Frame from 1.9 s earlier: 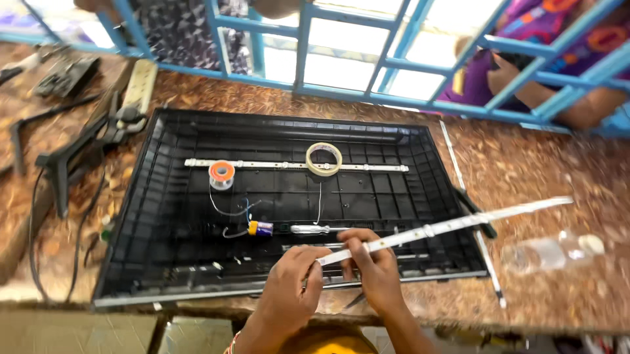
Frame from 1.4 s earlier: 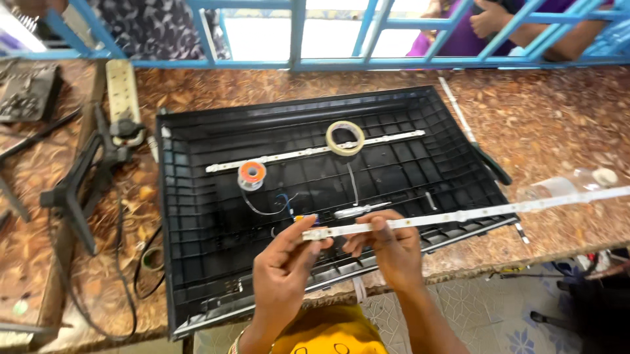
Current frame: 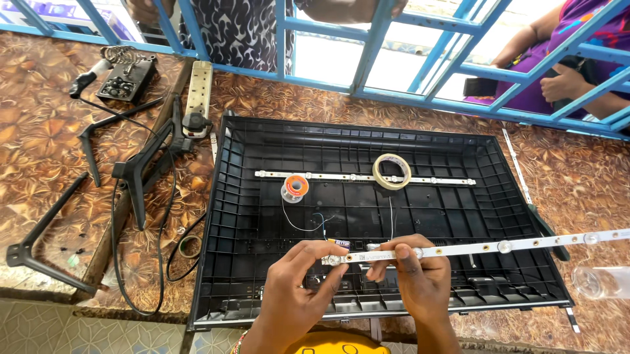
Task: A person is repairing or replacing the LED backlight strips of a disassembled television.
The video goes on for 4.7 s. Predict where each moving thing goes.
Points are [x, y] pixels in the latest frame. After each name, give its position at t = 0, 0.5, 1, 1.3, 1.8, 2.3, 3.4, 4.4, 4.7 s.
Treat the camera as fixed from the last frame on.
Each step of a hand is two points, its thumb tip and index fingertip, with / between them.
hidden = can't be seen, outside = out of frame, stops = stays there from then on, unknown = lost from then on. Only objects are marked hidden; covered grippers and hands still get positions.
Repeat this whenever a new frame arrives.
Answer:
left hand: [343, 267]/[345, 255] [337, 262]/[337, 246] [341, 261]/[335, 242] [336, 257]/[341, 239] [349, 263]/[353, 239] [350, 268]/[356, 246] [332, 255]/[351, 253] [348, 267]/[355, 248] [347, 265]/[354, 249]
right hand: [401, 248]/[382, 249] [390, 245]/[374, 249] [403, 242]/[383, 242] [414, 245]/[390, 241] [424, 248]/[404, 244] [424, 255]/[407, 249] [428, 255]/[406, 251] [430, 250]/[413, 248] [431, 255]/[411, 250]

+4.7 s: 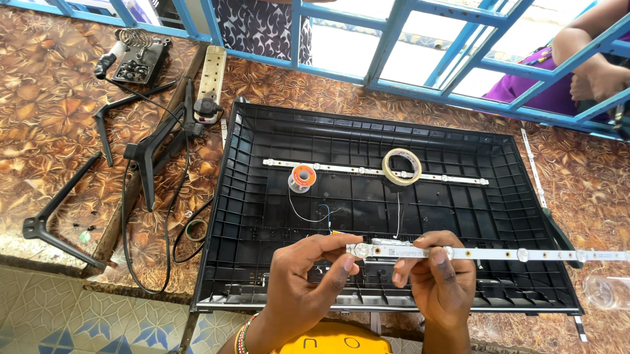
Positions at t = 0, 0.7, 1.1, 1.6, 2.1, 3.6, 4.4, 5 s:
white LED backlight strip: [514, 255] [513, 258] [510, 268] [509, 273] [511, 271] [513, 286] [519, 302] [521, 324]
left hand: [351, 256]/[359, 241] [357, 266]/[357, 246] [354, 266]/[353, 247] [356, 269]/[354, 252] [360, 276]/[357, 254] [346, 268]/[352, 249] [363, 268]/[361, 239] [361, 268]/[363, 240]
right hand: [438, 252]/[418, 246] [439, 258]/[418, 251] [442, 266]/[419, 257] [443, 272]/[421, 260] [443, 270]/[425, 260] [439, 277]/[421, 265] [439, 284]/[419, 265] [439, 305]/[418, 278]

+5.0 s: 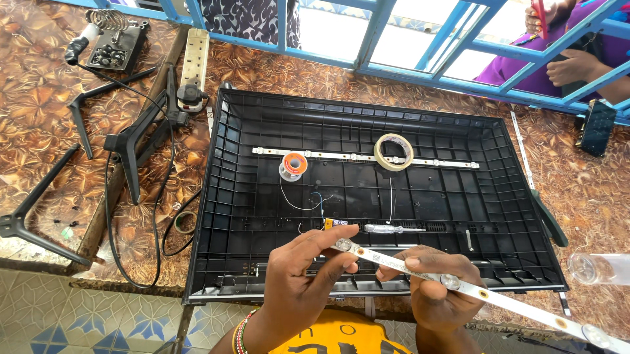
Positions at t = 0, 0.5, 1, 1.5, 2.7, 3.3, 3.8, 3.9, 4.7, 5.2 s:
white LED backlight strip: [512, 306] [511, 285] [506, 266] [504, 268] [270, 310] [267, 286] [282, 77] [282, 64] [420, 154] [409, 161]
soldering iron: [89, 34] [89, 34] [89, 34] [89, 34] [51, 58] [8, 50] [236, 134] [322, 171] [365, 311] [397, 283]
left hand: [352, 257]/[354, 228] [352, 263]/[348, 235] [352, 267]/[340, 236] [346, 264]/[339, 243] [92, 319]/[98, 300] [67, 326]/[69, 308] [93, 273]/[91, 264] [104, 265]/[101, 257] [242, 249]/[275, 220] [251, 243]/[277, 211]
right hand: [431, 290]/[410, 264] [428, 271]/[410, 257] [427, 265]/[407, 254] [422, 267]/[403, 256] [109, 79]/[71, 46] [112, 69]/[55, 42] [318, 167]/[334, 138] [373, 198]/[399, 187] [439, 324]/[424, 289] [434, 284]/[435, 263]

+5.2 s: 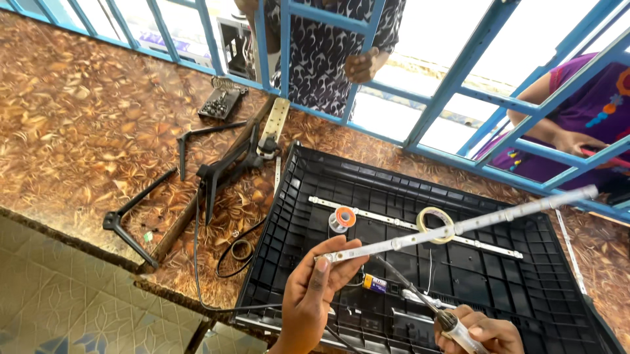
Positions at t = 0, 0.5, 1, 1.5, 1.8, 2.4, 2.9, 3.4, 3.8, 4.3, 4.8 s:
white LED backlight strip: [453, 229] [471, 250] [473, 254] [469, 264] [426, 263] [395, 263] [386, 257] stops
soldering iron: [445, 321] [446, 318] [446, 323] [441, 323] [441, 323] [416, 333] outside outside outside outside outside
left hand: [323, 261]/[344, 241] [329, 259]/[352, 244] [329, 260]/[352, 248] [328, 259]/[349, 246] [308, 247]/[320, 235] [288, 254]/[279, 231] outside outside outside [325, 325]/[320, 320] [374, 272]/[366, 274]
right hand: [475, 348]/[477, 326] [493, 341]/[471, 317] [491, 346]/[467, 326] [490, 345]/[469, 323] [491, 346]/[469, 325] outside/[437, 339] outside outside outside outside outside

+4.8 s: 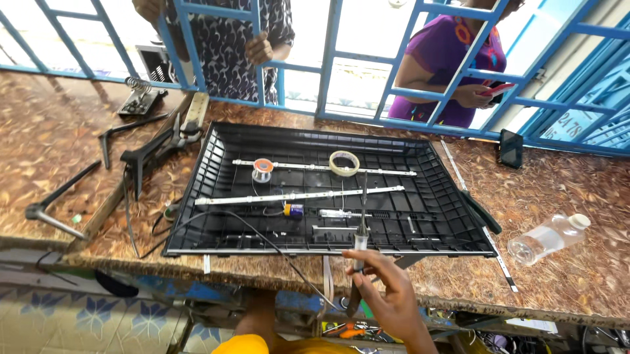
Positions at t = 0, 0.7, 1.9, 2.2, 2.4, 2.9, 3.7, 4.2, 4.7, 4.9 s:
white LED backlight strip: [300, 196] [300, 196] [300, 196] [300, 196] [306, 207] [294, 188] [284, 174] [284, 171] stops
soldering iron: [361, 238] [333, 225] [284, 176] [314, 179] [321, 188] [291, 183] [255, 191] [261, 195] [279, 207] [282, 210]
left hand: [295, 215]/[291, 221] [218, 331]/[211, 336] [148, 71]/[118, 58] [249, 178]/[244, 160] [229, 222]/[228, 191] [211, 188]/[211, 187] [179, 158]/[207, 153] [183, 155]/[207, 149] [186, 155]/[210, 148] [188, 156]/[210, 147]
right hand: [357, 274]/[348, 253] [338, 250]/[331, 245] [278, 202]/[281, 191] [314, 197]/[320, 194] [328, 200]/[332, 186] [305, 196]/[303, 183] [266, 199]/[262, 196] [275, 200]/[269, 199] [295, 210]/[290, 207] [298, 213]/[294, 210]

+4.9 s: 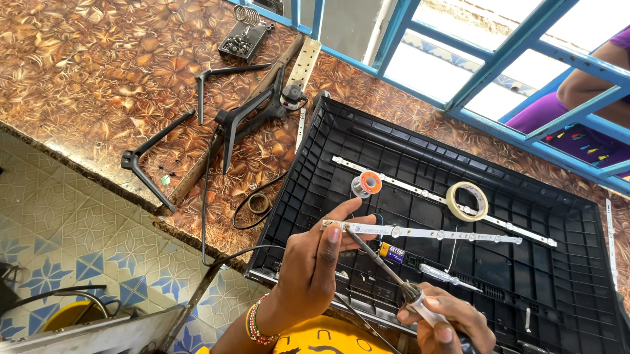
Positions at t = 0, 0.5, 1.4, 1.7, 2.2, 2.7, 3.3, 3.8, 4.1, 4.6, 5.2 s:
white LED backlight strip: [435, 234] [434, 233] [433, 234] [433, 235] [462, 269] [478, 259] [498, 250] [489, 222] [476, 219] [432, 127] [392, 117]
soldering iron: [413, 296] [416, 297] [428, 306] [422, 300] [428, 320] [426, 327] [429, 340] [439, 350] [440, 351] [447, 351] [416, 305]
left hand: [334, 231]/[357, 202] [334, 230]/[358, 202] [332, 232]/[357, 203] [331, 232]/[356, 203] [322, 232]/[360, 214] [325, 245]/[366, 222] [334, 259]/[375, 226] [342, 268]/[379, 227] [317, 258]/[360, 232] [284, 234]/[300, 191] [333, 240]/[331, 186]
right hand: [442, 324]/[429, 302] [445, 325]/[432, 303] [459, 333]/[440, 315] [448, 331]/[430, 308] [426, 343]/[443, 325] [434, 350]/[441, 326] outside/[432, 349] outside outside outside [434, 338]/[429, 315]

